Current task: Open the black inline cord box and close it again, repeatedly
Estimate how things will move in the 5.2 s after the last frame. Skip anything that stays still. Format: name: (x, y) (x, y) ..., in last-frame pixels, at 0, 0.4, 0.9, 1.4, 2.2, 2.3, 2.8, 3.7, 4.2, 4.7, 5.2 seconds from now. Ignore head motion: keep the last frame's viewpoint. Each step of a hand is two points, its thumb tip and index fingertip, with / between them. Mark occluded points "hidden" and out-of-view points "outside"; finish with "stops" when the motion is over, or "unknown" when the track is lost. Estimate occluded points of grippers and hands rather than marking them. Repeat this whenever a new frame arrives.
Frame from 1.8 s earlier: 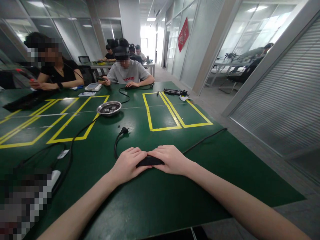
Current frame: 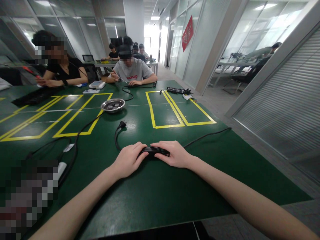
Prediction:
black cord box lid: (155, 149) (166, 130) (198, 120) (199, 120) (202, 118) (203, 117) (202, 119) (181, 128) (146, 158) (147, 151) (146, 146)
black cord box base: (155, 153) (165, 133) (196, 122) (198, 122) (197, 123) (197, 124) (197, 123) (175, 133) (148, 181) (148, 181) (147, 176)
black power cord with inline circuit board: (155, 151) (166, 131) (197, 121) (199, 121) (198, 121) (198, 122) (199, 121) (180, 130) (155, 162) (157, 158) (157, 156)
left hand: (147, 152)/(148, 151) (144, 149)/(148, 135) (148, 156)/(154, 148) (150, 160)/(155, 151) (152, 161)/(156, 153) (152, 161)/(156, 153) (151, 160)/(156, 144) (151, 159)/(156, 150) (156, 178)/(155, 156) (150, 171)/(149, 151) (147, 170)/(153, 150)
right hand: (154, 159)/(149, 148) (165, 136)/(163, 126) (194, 122)/(199, 118) (195, 122)/(201, 119) (200, 120)/(203, 118) (203, 120)/(205, 118) (198, 120)/(202, 119) (177, 133)/(177, 127) (156, 166)/(148, 158) (158, 163)/(154, 157) (164, 158)/(154, 151)

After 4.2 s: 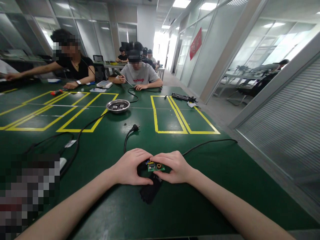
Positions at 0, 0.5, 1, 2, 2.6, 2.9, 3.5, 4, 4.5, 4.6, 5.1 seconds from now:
black cord box lid: (146, 162) (147, 155) (147, 150) (151, 147) (149, 146) (148, 145) (146, 147) stops
black cord box base: (150, 190) (150, 190) (147, 181) (149, 172) (146, 171) (145, 170) (145, 170) (145, 170) (147, 168) stops
black power cord with inline circuit board: (155, 167) (157, 164) (157, 161) (147, 160) (147, 159) (147, 159) (147, 158) (144, 168) (147, 167) stops
left hand: (155, 184)/(156, 161) (149, 175)/(150, 155) (146, 174)/(153, 155) (150, 167)/(152, 150) (148, 171)/(151, 147) (146, 168)/(149, 149) (141, 152)/(138, 153) (140, 154)/(125, 163) (142, 156)/(132, 166) (143, 156)/(133, 166) (142, 156)/(134, 164)
right hand: (156, 172)/(149, 162) (158, 168)/(155, 162) (164, 164)/(155, 156) (153, 159)/(156, 159) (153, 158)/(155, 159) (153, 158)/(156, 159) (153, 157)/(155, 157) (152, 168)/(152, 167) (155, 160)/(154, 163) (155, 158)/(154, 161) (155, 157)/(153, 158)

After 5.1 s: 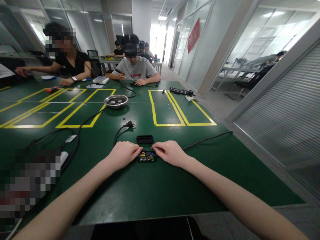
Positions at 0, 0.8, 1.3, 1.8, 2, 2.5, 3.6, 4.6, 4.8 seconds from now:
black cord box lid: (145, 139) (145, 139) (146, 146) (145, 155) (146, 155) (150, 156) (154, 156) (153, 154) (153, 150)
black cord box base: (146, 159) (146, 159) (146, 159) (146, 159) (145, 160) (150, 161) (154, 160) (153, 158) (153, 154)
black power cord with inline circuit board: (146, 157) (146, 157) (146, 157) (146, 157) (145, 158) (150, 159) (154, 158) (153, 156) (153, 152)
left hand: (141, 148)/(134, 157) (138, 140)/(139, 138) (140, 149)/(142, 144) (137, 154)/(143, 152) (145, 149)/(144, 153) (145, 148)/(145, 154) (150, 152)/(145, 159) (149, 145)/(144, 155) (152, 149)/(144, 154)
right hand: (154, 149)/(152, 151) (155, 142)/(153, 138) (155, 148)/(150, 143) (153, 160)/(152, 154) (153, 158)/(152, 153) (151, 155)/(151, 156) (149, 163)/(154, 160) (149, 158)/(155, 156) (149, 156)/(154, 154)

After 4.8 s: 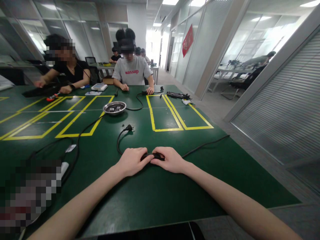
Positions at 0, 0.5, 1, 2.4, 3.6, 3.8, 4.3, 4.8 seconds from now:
black cord box lid: (153, 156) (152, 156) (166, 134) (203, 124) (199, 125) (187, 127) (149, 160) (148, 156)
black cord box base: (153, 160) (152, 160) (166, 138) (201, 127) (194, 128) (182, 132) (148, 179) (148, 172)
black power cord with inline circuit board: (153, 158) (152, 158) (166, 135) (202, 126) (198, 126) (186, 129) (152, 165) (154, 162)
left hand: (152, 154)/(144, 159) (152, 165)/(145, 158) (148, 152)/(149, 137) (151, 158)/(154, 150) (151, 159)/(154, 150) (151, 159)/(154, 150) (158, 175)/(155, 156) (152, 170)/(147, 161)
right hand: (149, 162)/(154, 159) (153, 165)/(148, 154) (166, 139)/(165, 130) (198, 125)/(204, 124) (195, 127)/(199, 125) (183, 131)/(185, 126) (157, 171)/(148, 162) (156, 166)/(149, 159)

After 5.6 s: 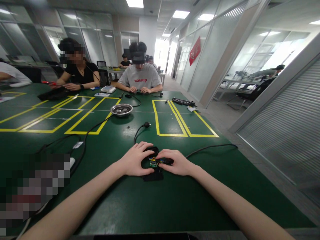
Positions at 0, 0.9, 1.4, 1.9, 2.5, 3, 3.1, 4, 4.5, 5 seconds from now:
black cord box base: (153, 175) (153, 175) (153, 175) (153, 175) (153, 175) (156, 167) (155, 167) (153, 167) stops
black power cord with inline circuit board: (154, 163) (152, 160) (151, 160) (151, 157) (153, 167) (152, 167) (152, 167) (152, 165) stops
left hand: (152, 172)/(155, 156) (144, 159)/(145, 158) (143, 158)/(144, 159) (144, 156)/(142, 159) (143, 170)/(143, 170) (146, 169)/(143, 169) (146, 169)/(141, 169) (146, 166)/(144, 167) (145, 162)/(139, 165) (146, 155)/(150, 145)
right hand: (159, 166)/(154, 162) (156, 168)/(149, 157) (156, 167)/(151, 158) (159, 157)/(156, 155) (162, 167)/(160, 168) (162, 168)/(160, 170) (161, 168)/(160, 169) (158, 163)/(160, 165) (158, 159)/(160, 162) (160, 159)/(156, 150)

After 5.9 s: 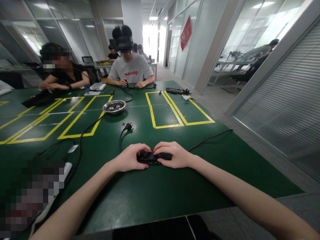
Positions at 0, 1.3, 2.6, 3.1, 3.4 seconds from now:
left hand: (147, 167)/(150, 154) (145, 159)/(150, 152) (153, 159)/(151, 154) (154, 159)/(151, 152) (153, 151)/(147, 159)
right hand: (158, 160)/(154, 158) (157, 161)/(152, 153) (154, 161)/(151, 152) (155, 158)/(151, 151) (159, 154)/(149, 151)

